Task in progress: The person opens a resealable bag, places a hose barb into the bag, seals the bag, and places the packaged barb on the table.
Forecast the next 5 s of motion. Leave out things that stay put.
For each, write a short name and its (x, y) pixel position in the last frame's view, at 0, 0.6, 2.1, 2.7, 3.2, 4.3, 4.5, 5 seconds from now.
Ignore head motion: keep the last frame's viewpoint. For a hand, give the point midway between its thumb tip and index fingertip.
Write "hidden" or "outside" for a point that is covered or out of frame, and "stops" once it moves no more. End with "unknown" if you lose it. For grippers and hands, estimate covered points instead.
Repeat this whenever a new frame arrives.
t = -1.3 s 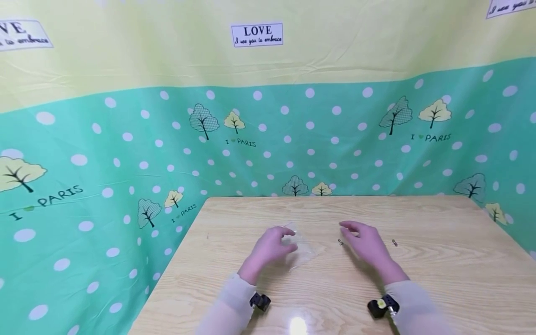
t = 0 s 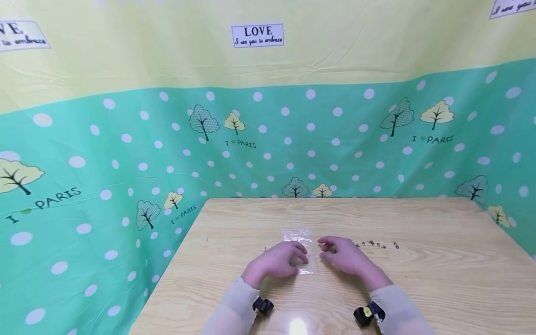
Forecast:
clear resealable plastic bag: (300, 250) (309, 249) (311, 251) (311, 252) stops
left hand: (300, 270) (303, 271) (292, 263) (309, 253) (312, 259) stops
right hand: (318, 251) (321, 249) (321, 258) (320, 262) stops

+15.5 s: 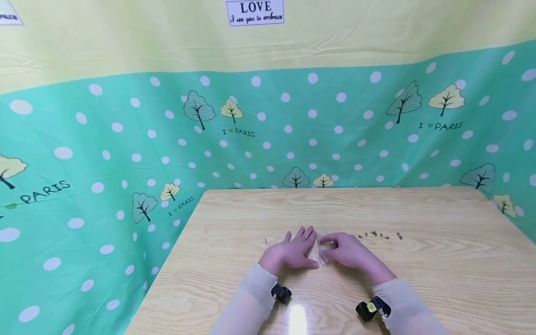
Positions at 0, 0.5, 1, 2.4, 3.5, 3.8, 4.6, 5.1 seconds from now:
right hand: (319, 250) (320, 249) (316, 249) (319, 252) (315, 251) (313, 253) (319, 255) (313, 260)

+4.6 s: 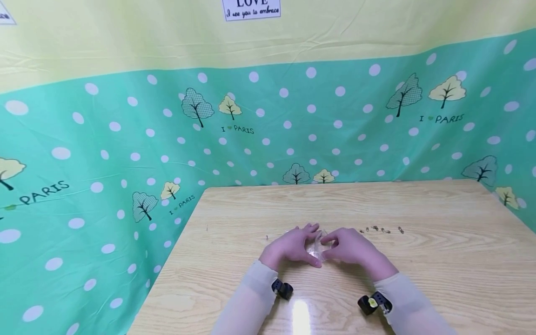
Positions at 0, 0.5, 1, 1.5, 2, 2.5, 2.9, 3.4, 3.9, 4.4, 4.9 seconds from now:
right hand: (320, 251) (314, 256) (314, 257) (314, 256) (316, 256) (342, 236) (385, 224) (410, 228) (402, 233) (404, 233) (407, 235)

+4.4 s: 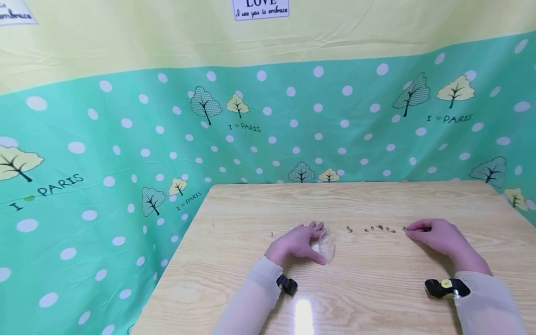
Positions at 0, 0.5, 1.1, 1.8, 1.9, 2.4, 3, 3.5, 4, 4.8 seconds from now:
small metal hose barb: (407, 231) (409, 232) (405, 230) (364, 232) (359, 234) (339, 240) (335, 239) (329, 238) (325, 247) (326, 247)
right hand: (409, 232) (412, 235) (406, 231) (362, 234) (357, 236) (338, 242) (334, 241) (331, 240) (331, 238) (344, 230)

